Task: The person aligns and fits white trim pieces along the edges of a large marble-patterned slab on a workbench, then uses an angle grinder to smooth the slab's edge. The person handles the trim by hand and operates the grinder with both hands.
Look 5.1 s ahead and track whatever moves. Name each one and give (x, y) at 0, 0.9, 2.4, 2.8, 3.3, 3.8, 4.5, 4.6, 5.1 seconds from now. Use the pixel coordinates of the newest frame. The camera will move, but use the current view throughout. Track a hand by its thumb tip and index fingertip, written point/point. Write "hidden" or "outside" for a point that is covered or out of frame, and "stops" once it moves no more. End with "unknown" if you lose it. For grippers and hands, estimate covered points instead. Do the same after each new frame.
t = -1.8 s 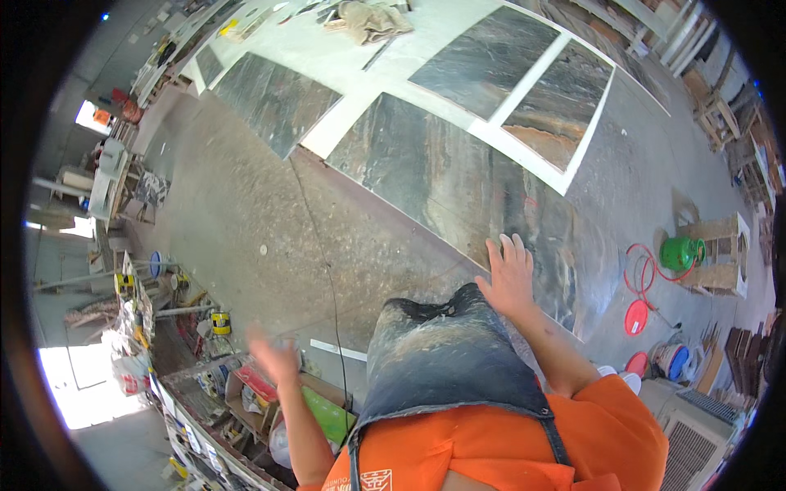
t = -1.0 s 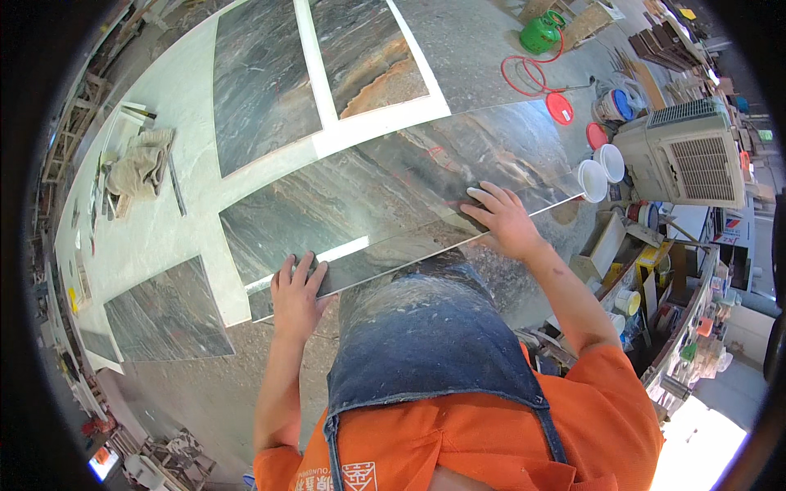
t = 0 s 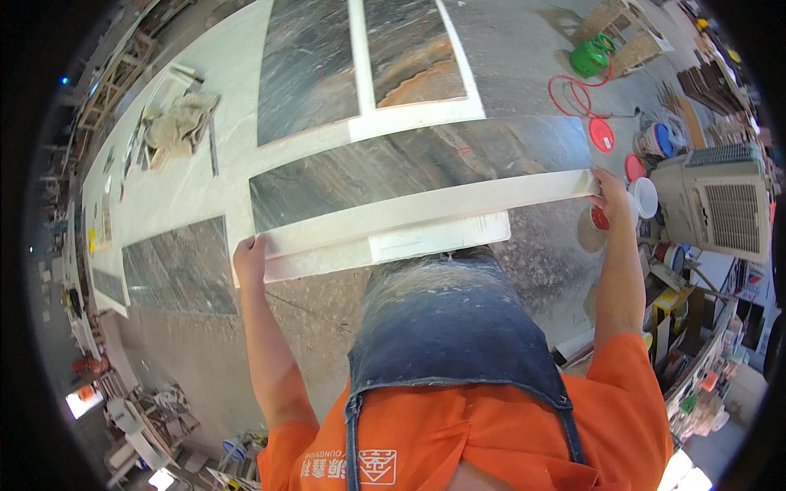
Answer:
dark marble slab with white edge strip: (424, 178) (432, 215) (401, 214) (378, 233) stops
dark marble slab with white edge strip: (178, 268) (178, 268) (178, 268) (178, 268) (175, 268) (193, 254) (190, 253) (190, 254) (199, 270)
left hand: (263, 236)/(256, 241) (271, 281)/(268, 278) (278, 327)/(284, 323) (228, 320)/(205, 307) (174, 303)/(168, 283) (161, 284)/(161, 273) (150, 239)/(148, 228) (151, 241)/(148, 230) (148, 272)/(138, 268)
right hand: (593, 170)/(594, 167) (605, 214)/(602, 210) (531, 222)/(524, 219) (466, 269)/(460, 267) (282, 306)/(287, 300) (246, 297)/(255, 291) (253, 271)/(268, 276) (254, 270)/(270, 275) (282, 286)/(293, 282)

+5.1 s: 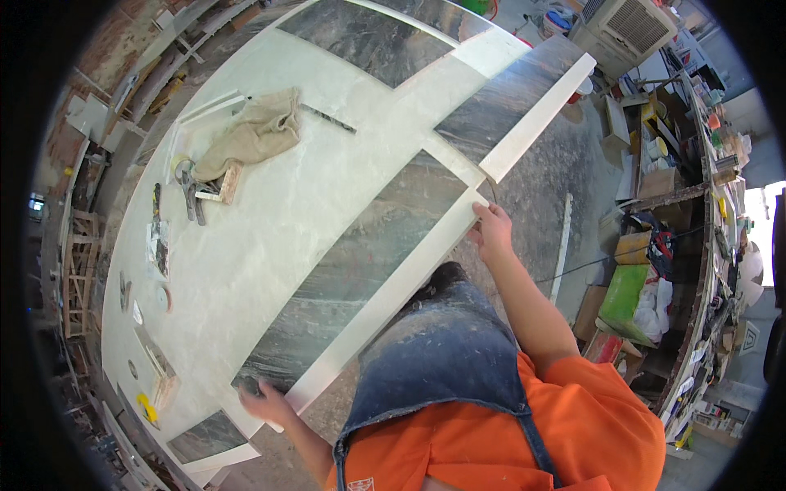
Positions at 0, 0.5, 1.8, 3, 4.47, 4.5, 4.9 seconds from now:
dark marble slab with white edge strip: (362, 280) (358, 281) (361, 270) (362, 269) (339, 289) (347, 284) (365, 274)
left hand: (259, 382)/(241, 387) (294, 400)/(287, 401) (283, 406)/(283, 400) (282, 405)/(282, 398) (303, 393)/(293, 390) (305, 395)/(293, 391) (312, 380)/(317, 371)
right hand: (477, 204)/(476, 202) (474, 211)/(472, 205) (474, 199)/(475, 189) (476, 197)/(476, 188) (500, 176)/(493, 179) (498, 179)/(493, 181) (543, 135)/(535, 137)

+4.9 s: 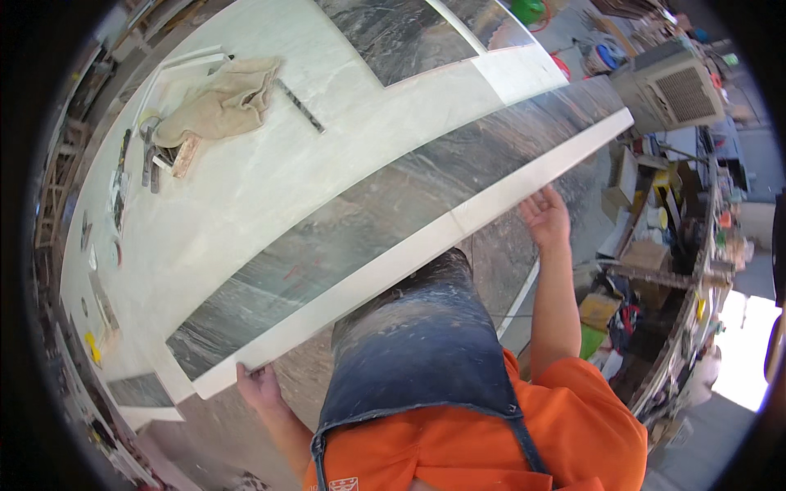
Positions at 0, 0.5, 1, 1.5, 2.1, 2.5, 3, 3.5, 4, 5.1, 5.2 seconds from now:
left hand: (237, 363)/(243, 353) (428, 249)/(434, 242) (439, 241)/(442, 238) (439, 242)/(441, 238) (440, 242)/(441, 237) (442, 241)/(442, 236) (441, 242)/(443, 237) (443, 240)/(446, 236) (442, 244)/(446, 240) (393, 167)/(398, 159) (392, 167)/(399, 158)
right hand: (547, 187)/(538, 184) (595, 136)/(588, 138) (590, 137)/(585, 138) (590, 137)/(584, 138) (590, 135)/(583, 139) (591, 135)/(584, 137) (591, 135)/(584, 137) (590, 136)/(584, 138) (590, 137)/(583, 139) (543, 172)/(540, 171) (543, 172)/(540, 171)

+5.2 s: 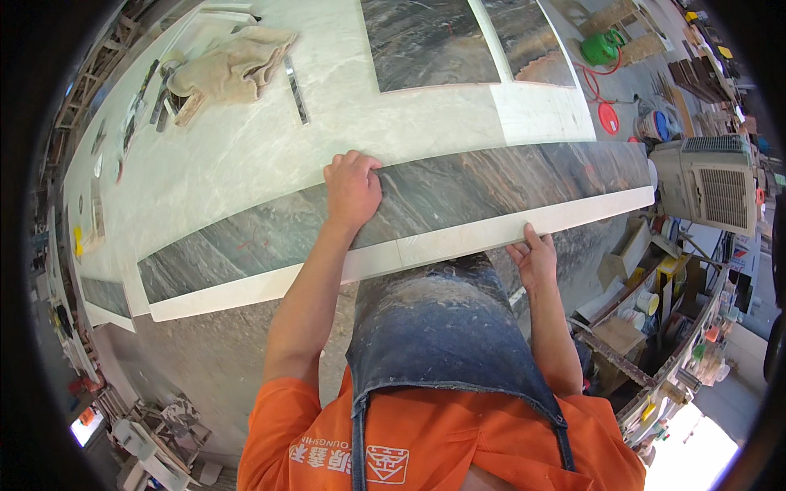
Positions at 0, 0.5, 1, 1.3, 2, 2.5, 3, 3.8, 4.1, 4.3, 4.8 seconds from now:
right hand: (528, 225)/(529, 222) (528, 224)/(529, 221) (588, 218)/(577, 218) (598, 212)/(593, 212) (599, 213)/(594, 213) (599, 211)/(593, 211) (596, 210)/(589, 210) (501, 161)/(510, 142) (500, 161)/(510, 142) (498, 161)/(508, 143) (502, 160)/(513, 136)

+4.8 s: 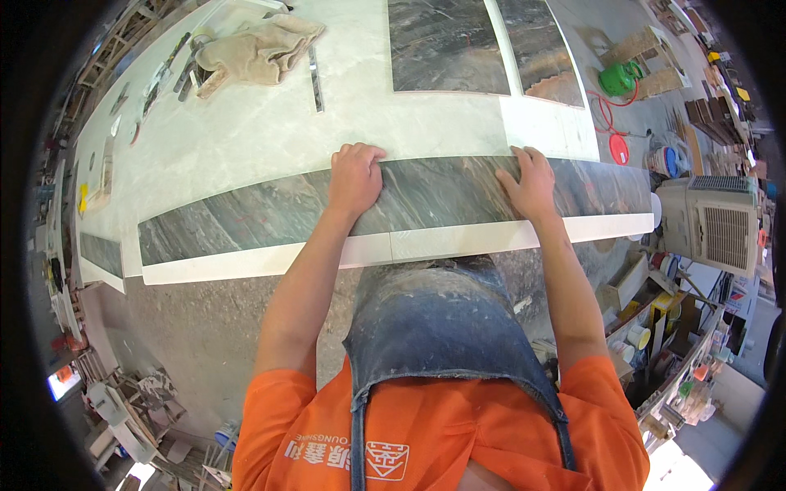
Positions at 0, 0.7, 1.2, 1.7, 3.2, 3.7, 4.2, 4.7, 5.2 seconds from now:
dark marble slab with white edge strip: (522, 203) (508, 213) (508, 217) (514, 202) (224, 243) stops
dark orange-veined marble slab with white edge strip: (101, 259) (101, 259) (101, 259) (101, 259) (101, 259) (99, 265) (128, 248) (131, 251) (135, 257)
left hand: (373, 163)/(381, 156) (363, 173)/(379, 163) (368, 174)/(385, 163) (366, 170)/(379, 157) (170, 363)/(171, 359) (126, 323)/(127, 319) (94, 262)/(93, 260) (91, 249)/(93, 252) (101, 276)/(103, 275)
right hand: (504, 172)/(517, 150) (644, 191)/(644, 202) (648, 189)/(645, 202) (635, 178)/(648, 176) (152, 332)/(159, 330) (140, 289)/(146, 288) (149, 282)/(155, 279) (151, 283)/(157, 279) (163, 278)/(170, 272)

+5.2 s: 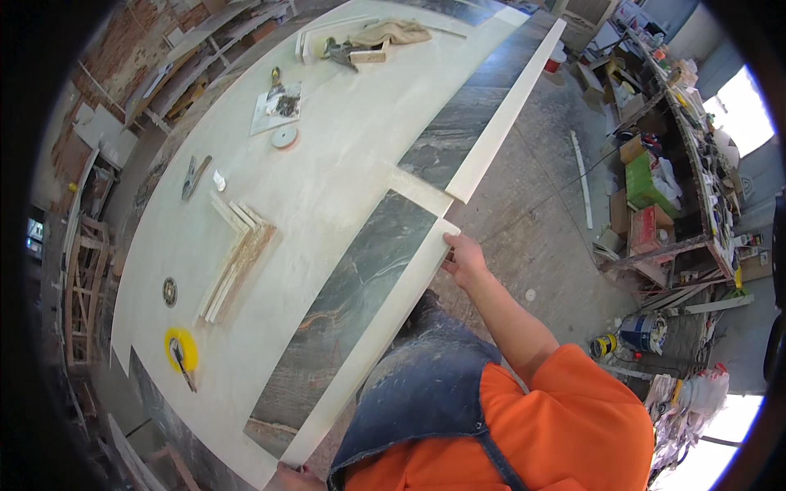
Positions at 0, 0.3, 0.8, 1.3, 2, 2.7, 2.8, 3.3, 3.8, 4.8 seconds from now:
dark orange-veined marble slab with white edge strip: (350, 322) (350, 323) (354, 307) (357, 301) (356, 301) (357, 302) (357, 303) (358, 300) (355, 301) (393, 250)
left hand: (285, 456)/(284, 455) (303, 457)/(293, 454) (306, 447)/(295, 447) (304, 446)/(294, 447) (297, 452)/(293, 448) (299, 449)/(294, 445) (299, 450)/(294, 446) (302, 445)/(296, 445) (288, 456)/(284, 460) (381, 187)/(379, 181)
right hand: (445, 236)/(441, 232) (445, 241)/(439, 237) (449, 221)/(445, 215) (451, 217)/(446, 212) (451, 218)/(447, 213) (452, 218)/(448, 213) (452, 219)/(448, 213) (453, 219)/(448, 213) (457, 220)/(455, 213) (455, 216)/(447, 222)

